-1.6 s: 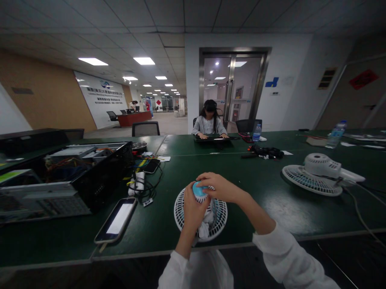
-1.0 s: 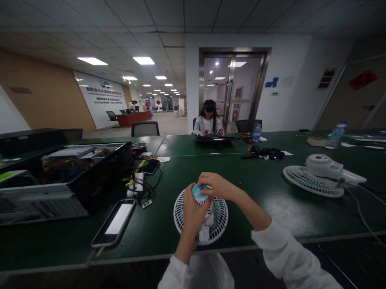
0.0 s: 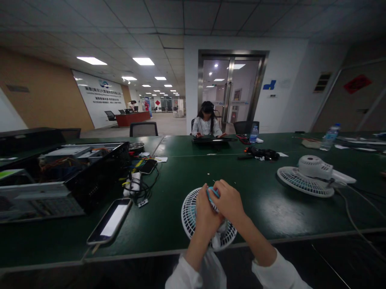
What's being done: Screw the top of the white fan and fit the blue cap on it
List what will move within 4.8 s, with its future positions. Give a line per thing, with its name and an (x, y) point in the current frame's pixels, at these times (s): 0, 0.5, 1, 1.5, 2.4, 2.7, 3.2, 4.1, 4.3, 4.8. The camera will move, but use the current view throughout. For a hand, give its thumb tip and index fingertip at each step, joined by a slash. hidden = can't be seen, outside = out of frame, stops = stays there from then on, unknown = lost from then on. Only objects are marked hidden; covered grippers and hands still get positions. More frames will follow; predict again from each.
white desk fan: (209, 219) (242, 219) (273, 194) (260, 176) (262, 168) (263, 171) (242, 152) (193, 211) stops
round blue cap: (212, 194) (263, 201) (321, 198) (303, 197) (284, 196) (285, 196) (285, 198) (254, 196) stops
left hand: (221, 207)/(207, 186) (266, 211)/(253, 193) (310, 211)/(312, 189) (293, 192)/(296, 193) (281, 189)/(282, 191) (279, 190)/(280, 193) (256, 163)/(260, 145) (197, 205)/(187, 186) stops
right hand: (211, 189)/(214, 194) (260, 196)/(262, 202) (317, 199)/(315, 199) (289, 197)/(291, 198) (286, 196)/(284, 197) (286, 196)/(285, 197) (286, 197)/(285, 198) (237, 184)/(231, 184) (237, 184)/(232, 187) (199, 188)/(198, 190)

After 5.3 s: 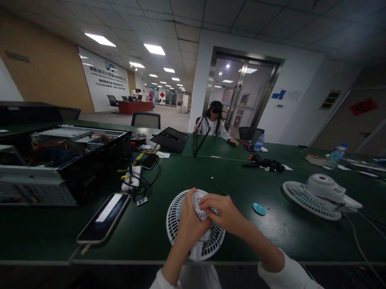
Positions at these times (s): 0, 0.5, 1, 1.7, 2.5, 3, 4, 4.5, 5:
round blue cap: (259, 209) (259, 209) (258, 209) (245, 205) (228, 199) (233, 201) hidden hidden hidden
small screwdriver: (223, 190) (223, 190) (223, 190) (223, 190) (219, 194) (217, 193) (211, 191) (213, 193) (213, 195)
right hand: (205, 208)/(199, 212) (230, 200)/(224, 196) (260, 207)/(264, 202) (230, 194)/(229, 191) (228, 198)/(220, 194) (227, 176)/(222, 171) (214, 186)/(214, 171) (211, 191)/(218, 177) (213, 187)/(211, 180)

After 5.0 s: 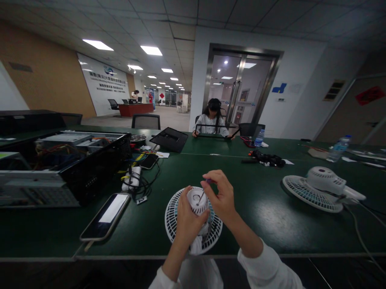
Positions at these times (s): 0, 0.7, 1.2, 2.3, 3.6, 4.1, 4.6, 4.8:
white desk fan: (195, 217) (195, 217) (195, 217) (195, 218) (195, 218) (195, 218) (195, 216) (197, 209)

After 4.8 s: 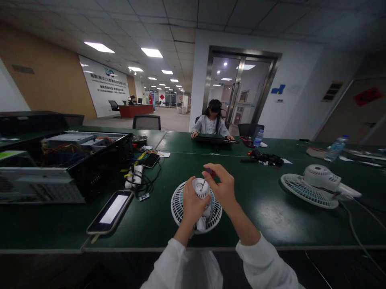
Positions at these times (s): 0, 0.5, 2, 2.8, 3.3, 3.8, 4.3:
small screwdriver: (205, 179) (206, 182) (208, 190) (206, 188) (206, 189) (207, 185) (206, 186)
right hand: (204, 172)/(202, 168) (205, 169)/(204, 164) (206, 174)/(212, 182) (206, 172)/(211, 178) (202, 178)/(207, 183) (202, 169)/(201, 168) (201, 172)/(206, 170)

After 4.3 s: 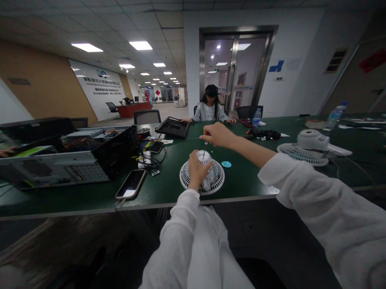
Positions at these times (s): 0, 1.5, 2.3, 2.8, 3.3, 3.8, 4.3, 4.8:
round blue cap: (226, 164) (226, 164) (226, 164) (226, 164) (224, 161) (202, 154) stops
small screwdriver: (205, 147) (205, 144) (223, 143) (240, 160) (243, 161) stops
right hand: (201, 138)/(205, 138) (203, 137)/(206, 136) (226, 137)/(226, 142) (240, 164)/(239, 164) (224, 160)/(224, 159) (205, 152)/(201, 152) (203, 154)/(202, 153) (200, 152)/(197, 145)

